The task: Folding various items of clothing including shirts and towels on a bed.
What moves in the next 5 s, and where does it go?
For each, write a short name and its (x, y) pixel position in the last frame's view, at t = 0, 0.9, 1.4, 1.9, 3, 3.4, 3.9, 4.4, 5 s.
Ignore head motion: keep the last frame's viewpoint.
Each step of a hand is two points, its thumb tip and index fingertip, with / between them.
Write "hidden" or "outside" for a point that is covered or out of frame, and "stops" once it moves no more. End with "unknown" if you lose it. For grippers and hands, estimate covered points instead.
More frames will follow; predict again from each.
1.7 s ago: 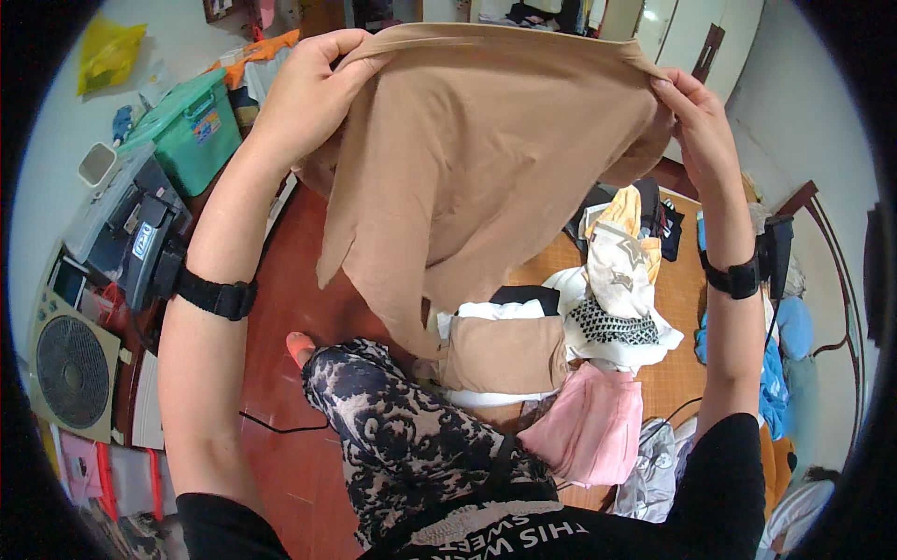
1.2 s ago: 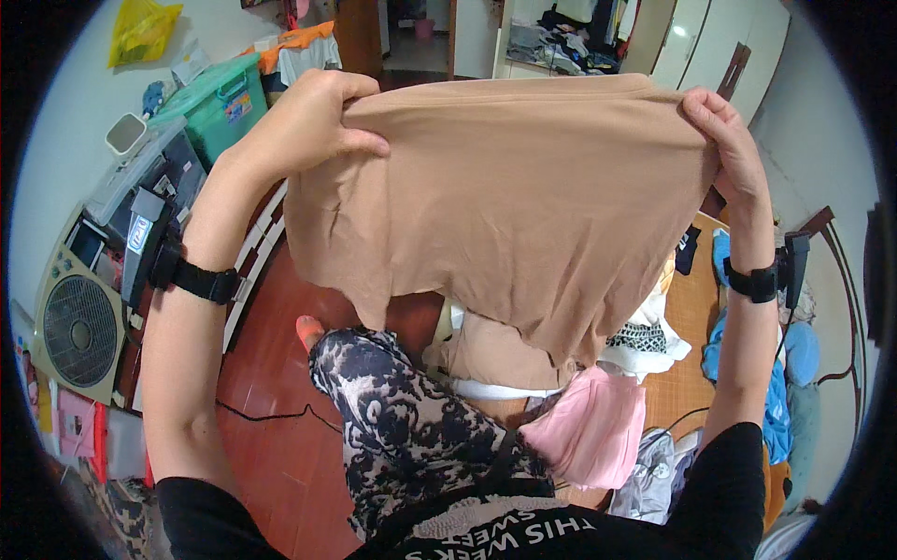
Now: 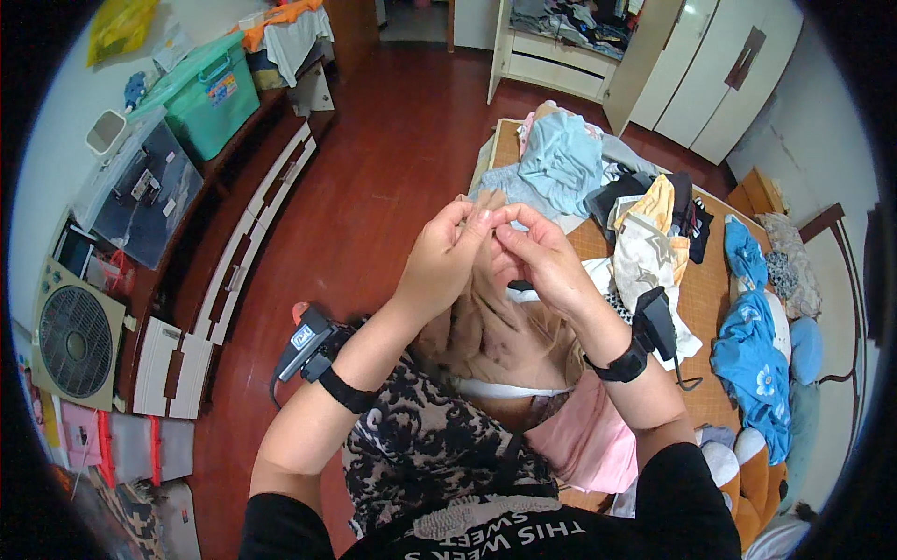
tan shorts: (491, 308) (474, 164) (491, 133) (470, 230) (516, 116) (526, 136) (537, 108) (543, 357) (541, 338)
left hand: (485, 220)/(491, 220) (399, 16)/(421, 13) outside outside (334, 40)/(337, 47) (374, 92)/(363, 67) (371, 42)/(369, 35) (423, 399)/(436, 391) (438, 402)/(434, 394)
right hand: (504, 224)/(497, 226) (528, 92)/(525, 70) (551, 40)/(536, 13) (463, 77)/(457, 35) outside/(610, 11) outside outside (636, 412)/(630, 402) (620, 383)/(628, 376)

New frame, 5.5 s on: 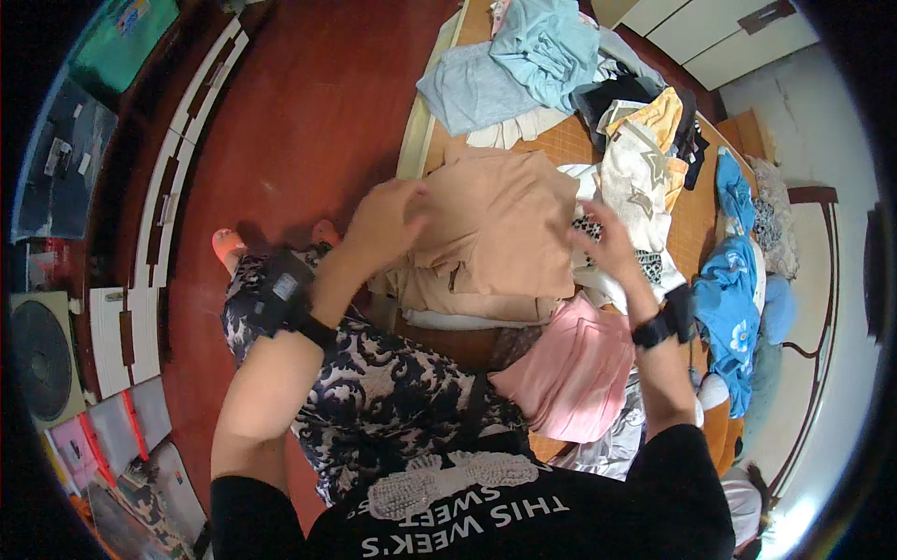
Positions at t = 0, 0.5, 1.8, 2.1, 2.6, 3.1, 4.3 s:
tan shorts: (493, 227) (480, 218) (471, 251) (457, 244) (474, 245) (464, 281) (464, 281)
white towel with stars: (638, 182) (638, 182) (638, 182) (638, 182) (638, 182) (638, 182) (690, 252)
left hand: (425, 219)/(426, 189) (466, 287)/(489, 251) (443, 210)/(453, 185) (466, 266)/(479, 233) (444, 263)/(459, 226) (439, 248)/(449, 229) (466, 239)/(479, 221)
right hand: (572, 237)/(582, 203) (550, 288)/(544, 253) (579, 234)/(584, 222) (497, 251)/(505, 214) (469, 263)/(478, 229) (504, 234)/(519, 211) (775, 327)/(772, 294)

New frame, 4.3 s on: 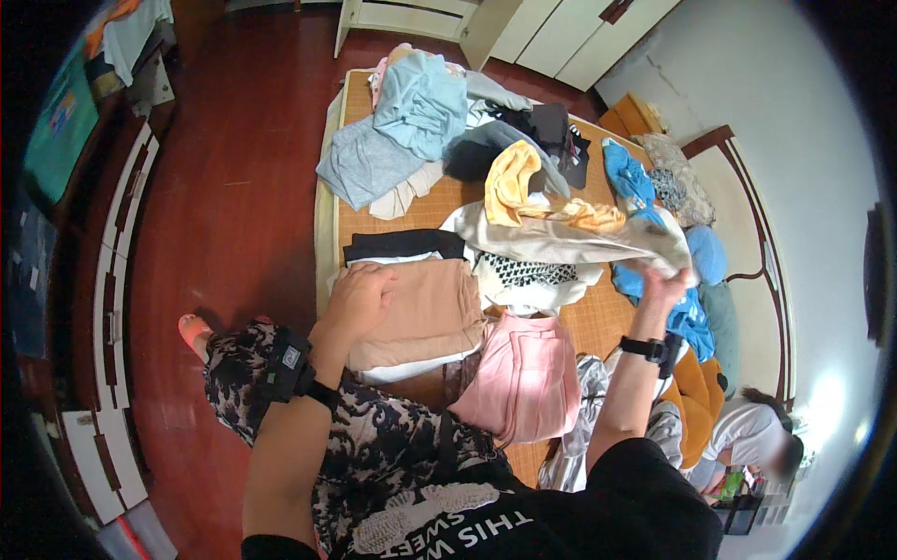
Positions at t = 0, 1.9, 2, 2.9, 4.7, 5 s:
white towel with stars: (589, 241) (435, 262) (446, 268) (448, 219) (419, 316) (415, 279)
left hand: (385, 297)/(392, 279) (313, 211)/(346, 195) (382, 277)/(383, 249) (305, 207)/(299, 176) (355, 387)/(345, 377) (327, 246)/(321, 241)
right hand: (691, 265)/(677, 240) (564, 242)/(562, 216) (549, 242)/(548, 200) (588, 150)/(586, 127) (553, 337)/(552, 330) (524, 219)/(513, 226)

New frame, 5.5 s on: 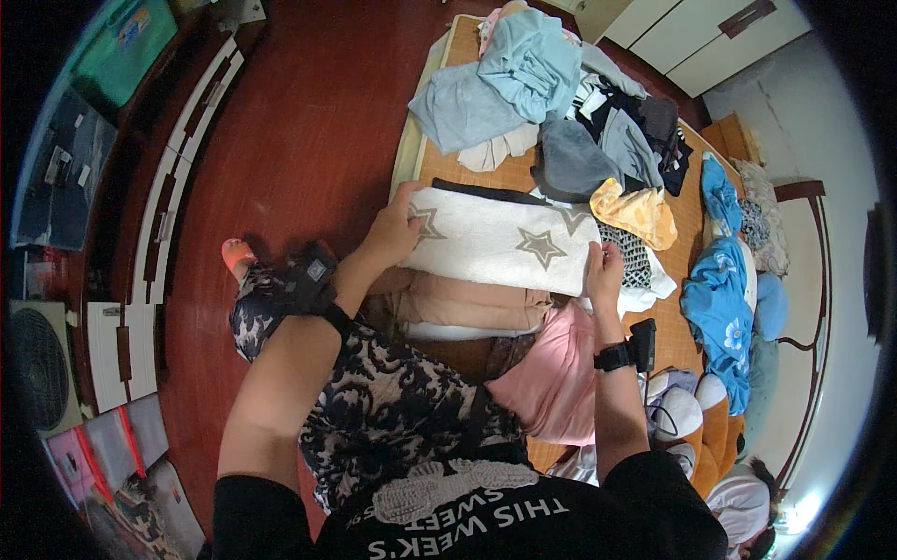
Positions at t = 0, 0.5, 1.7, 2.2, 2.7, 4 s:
white towel with stars: (498, 242) (498, 248) (537, 246) (549, 247) (548, 251) (460, 270)
left hand: (423, 221)/(418, 184) (426, 234)/(411, 203) (440, 199)/(426, 183) (442, 212)/(432, 199) (443, 220)/(431, 203) (463, 238)/(462, 204)
right hand: (589, 246)/(589, 255) (577, 262)/(585, 270) (574, 266)/(550, 251) (581, 273)/(559, 258) (593, 278)/(620, 281) (492, 283)/(497, 274)

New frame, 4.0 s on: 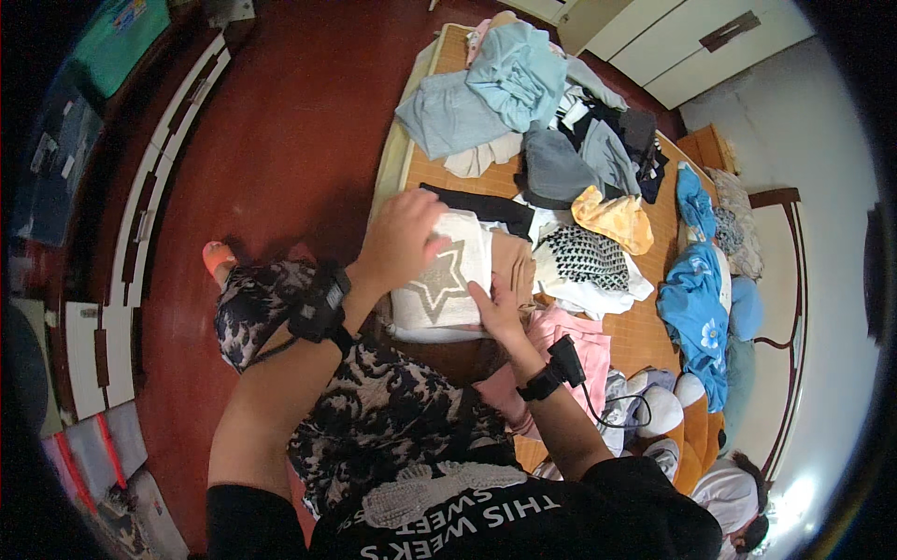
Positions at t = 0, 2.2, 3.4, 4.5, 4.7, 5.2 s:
white towel with stars: (443, 273) (434, 314) stops
yellow polka-dot towel: (614, 220) (445, 132) (495, 234) (455, 234) (451, 236) (451, 158)
left hand: (447, 240)/(446, 207) (461, 257)/(461, 236) (471, 251)/(481, 206) (454, 172)/(466, 160) (417, 163)/(431, 153) (335, 48)/(354, 35)
right hand: (471, 286)/(476, 277) (549, 161)/(543, 124) (486, 252)/(503, 234) (577, 260)/(571, 259) (470, 308)/(457, 311) (669, 204)/(649, 188)

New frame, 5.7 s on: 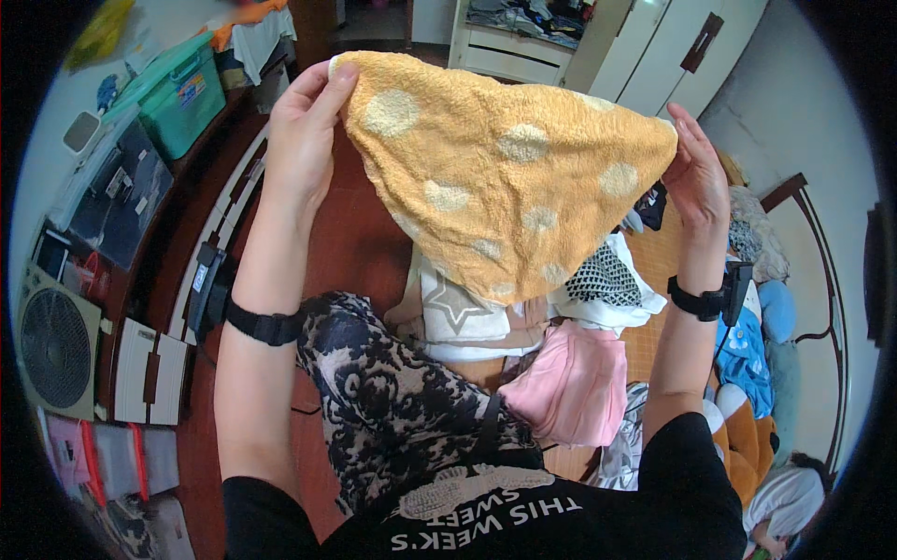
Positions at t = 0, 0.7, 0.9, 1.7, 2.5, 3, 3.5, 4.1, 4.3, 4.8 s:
yellow polka-dot towel: (505, 175) (470, 144) (473, 173) (509, 318) (502, 293) (494, 292) (487, 290) (487, 300) (479, 295) (398, 278)
left hand: (350, 68)/(360, 64) (347, 96)/(351, 81) (378, 108)/(373, 100) (434, 383)/(450, 374) (451, 263)/(444, 258) (447, 258)/(440, 263) (448, 257)/(441, 253) (465, 263)/(465, 249) (469, 252)/(461, 247) (442, 222)/(437, 222)
right hand: (681, 119)/(666, 107) (668, 129)/(658, 124) (635, 111)/(626, 112) (608, 396)/(601, 390) (574, 285)/(576, 283) (563, 270)/(570, 271) (565, 271)/(573, 273) (579, 267)/(584, 272) (591, 254)/(593, 262) (508, 273)/(508, 263)

